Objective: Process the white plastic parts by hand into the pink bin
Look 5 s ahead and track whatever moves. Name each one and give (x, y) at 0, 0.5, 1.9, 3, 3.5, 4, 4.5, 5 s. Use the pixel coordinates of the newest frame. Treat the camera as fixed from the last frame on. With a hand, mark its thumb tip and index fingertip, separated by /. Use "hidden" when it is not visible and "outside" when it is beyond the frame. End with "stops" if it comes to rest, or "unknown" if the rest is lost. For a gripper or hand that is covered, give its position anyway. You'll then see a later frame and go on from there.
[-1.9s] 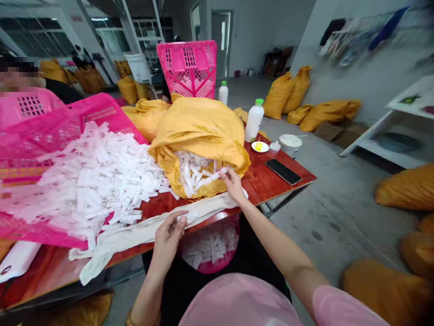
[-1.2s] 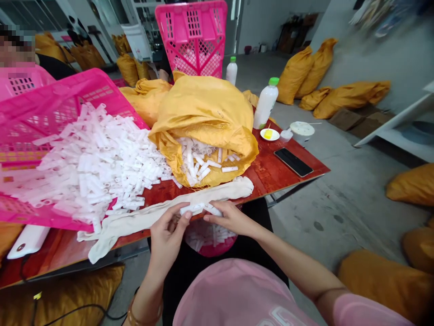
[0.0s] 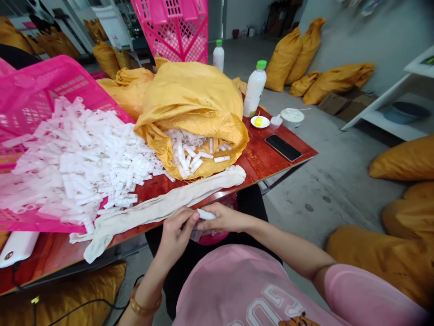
white plastic tube: (222, 158) (222, 158) (205, 204) (206, 220) (205, 233) (207, 225) hidden hidden
translucent white plastic sleeve: hidden hidden (187, 204) (198, 217) (201, 227) (205, 222) hidden hidden
left hand: (197, 214)/(201, 221) (140, 199)/(140, 197) (193, 205)/(195, 201) (195, 218)/(197, 231) (197, 223)/(199, 230) (206, 233)/(205, 233) (129, 200)/(133, 200) (146, 205)/(144, 208)
right hand: (198, 227)/(204, 224) (214, 189)/(211, 189) (201, 210)/(198, 209) (201, 217)/(202, 229) (201, 225)/(207, 228) (201, 233)/(201, 231) (207, 187)/(206, 189) (201, 168)/(199, 166)

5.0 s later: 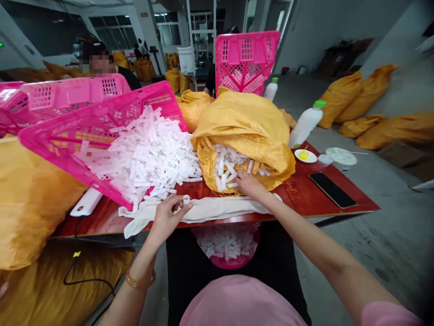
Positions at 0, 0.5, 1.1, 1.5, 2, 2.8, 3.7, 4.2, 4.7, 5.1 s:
white plastic tube: hidden (241, 218) (234, 225) (233, 223) (230, 237) hidden hidden hidden hidden hidden
translucent white plastic sleeve: (186, 200) (225, 212) (228, 220) (230, 221) (227, 236) hidden hidden hidden hidden hidden
white plastic tube: hidden hidden hidden hidden hidden (248, 178) (238, 224) (237, 227) (237, 221) (241, 239)
translucent white plastic sleeve: hidden hidden hidden hidden hidden (190, 197) (225, 221) (230, 222) (233, 219) (235, 232)
left hand: (190, 205)/(186, 207) (226, 210)/(227, 207) (224, 219)/(223, 222) (233, 215)/(225, 230) (223, 235)/(222, 232) (189, 198)/(191, 193) (228, 222)/(228, 220) (226, 220)/(224, 230) (235, 214)/(230, 232) (233, 236)/(234, 240)
right hand: (237, 186)/(235, 184) (237, 226)/(237, 228) (231, 233)/(231, 230) (239, 224)/(232, 214) (235, 241)/(230, 237) (247, 182)/(248, 177) (239, 225)/(234, 222) (233, 233)/(227, 226) (241, 227)/(235, 217) (239, 235)/(237, 241)

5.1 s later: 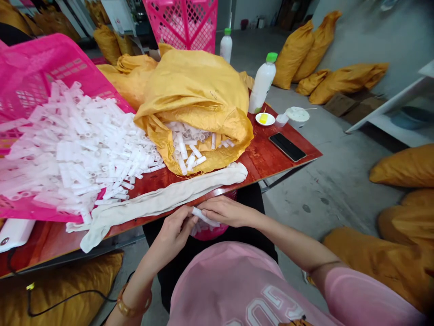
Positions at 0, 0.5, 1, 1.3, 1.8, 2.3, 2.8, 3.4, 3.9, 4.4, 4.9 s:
white plastic tube: hidden hidden hidden hidden (206, 193) (197, 207) (195, 211) (200, 203) (200, 211) (208, 230) (209, 217)
translucent white plastic sleeve: hidden hidden hidden hidden (175, 194) (181, 205) (187, 210) (196, 203) (196, 210) (202, 225) (207, 217)
left hand: (196, 217)/(198, 220) (199, 225)/(199, 225) (126, 188)/(134, 188) (137, 184)/(137, 185) (172, 194)/(171, 189) (185, 205)/(186, 202) (182, 211)/(178, 203) (192, 201)/(191, 219) (196, 214)/(194, 226) (197, 226)/(197, 234) (178, 213)/(177, 211)
right hand: (202, 215)/(203, 220) (200, 219)/(199, 224) (213, 210)/(212, 208) (200, 162)/(197, 162) (201, 198)/(205, 199) (196, 211)/(195, 209) (189, 223)/(195, 221) (198, 210)/(195, 209) (199, 218)/(196, 212) (202, 227)/(211, 230) (211, 223)/(207, 223)

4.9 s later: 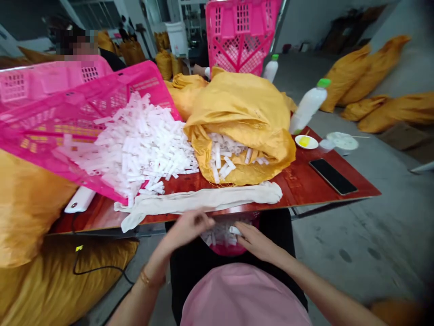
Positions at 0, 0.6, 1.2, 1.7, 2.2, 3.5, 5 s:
white plastic tube: hidden (223, 171) (239, 212) (230, 222) (228, 216) hidden hidden
translucent white plastic sleeve: hidden (174, 187) (210, 211) (219, 221) (224, 214) hidden hidden
white plastic tube: hidden hidden hidden hidden hidden (228, 162) (230, 221)
left hand: (209, 219)/(207, 217) (176, 188)/(171, 186) (213, 207)/(215, 205) (227, 217)/(221, 223) (222, 211)/(218, 227) (145, 198)/(142, 197) (216, 215)/(217, 215)
right hand: (237, 238)/(233, 237) (229, 172)/(225, 173) (238, 221)/(236, 221) (235, 222)/(228, 218) (232, 221)/(226, 213) (228, 163)/(229, 161) (225, 230)/(222, 228)

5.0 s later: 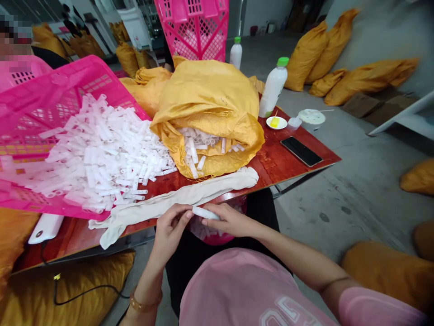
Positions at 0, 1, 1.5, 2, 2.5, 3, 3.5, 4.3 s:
white plastic tube: (207, 214) (211, 232) (212, 235) hidden hidden hidden hidden hidden
translucent white plastic sleeve: (199, 211) (204, 225) (205, 228) hidden hidden hidden hidden hidden
white plastic tube: hidden hidden hidden hidden hidden (212, 203) (207, 208) (207, 214)
translucent white plastic sleeve: hidden hidden hidden hidden (124, 203) (185, 203) (194, 207) (201, 212)
left hand: (191, 211)/(194, 210) (201, 227)/(203, 230) (201, 233)/(206, 234) (126, 204)/(132, 199) (131, 201)/(129, 198) (186, 206)/(182, 198) (198, 207)/(197, 199) (196, 209)/(196, 221)
right hand: (203, 223)/(201, 222) (205, 224)/(206, 234) (205, 225)/(204, 234) (220, 222)/(216, 215) (208, 162)/(206, 164) (207, 212)/(203, 208) (206, 215)/(201, 207) (206, 220)/(203, 217)

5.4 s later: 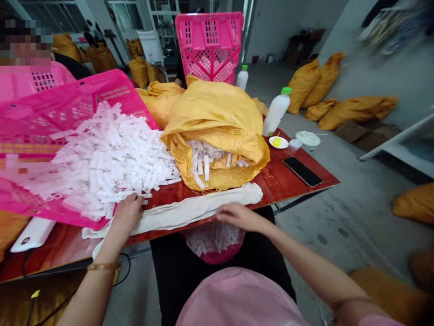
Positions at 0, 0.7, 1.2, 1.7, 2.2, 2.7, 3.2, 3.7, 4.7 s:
white plastic tube: hidden hidden hidden (246, 169) (225, 215) (221, 218) (222, 229) (221, 230) hidden
translucent white plastic sleeve: hidden (166, 211) (174, 215) (185, 217) (206, 218) (207, 222) (214, 225) (216, 227) hidden
left hand: (143, 204)/(148, 203) (169, 213)/(169, 210) (182, 214)/(179, 210) (189, 217)/(189, 211) (205, 226)/(207, 216) (206, 229)/(209, 219) (209, 223)/(209, 226) (213, 223)/(210, 241) (159, 198)/(156, 197)
right hand: (218, 217)/(215, 219) (218, 172)/(217, 166) (226, 169)/(229, 167) (243, 170)/(246, 172) (229, 210)/(220, 211) (226, 215)/(219, 220) (224, 234)/(222, 248) (223, 233)/(225, 244) (223, 172)/(218, 170)

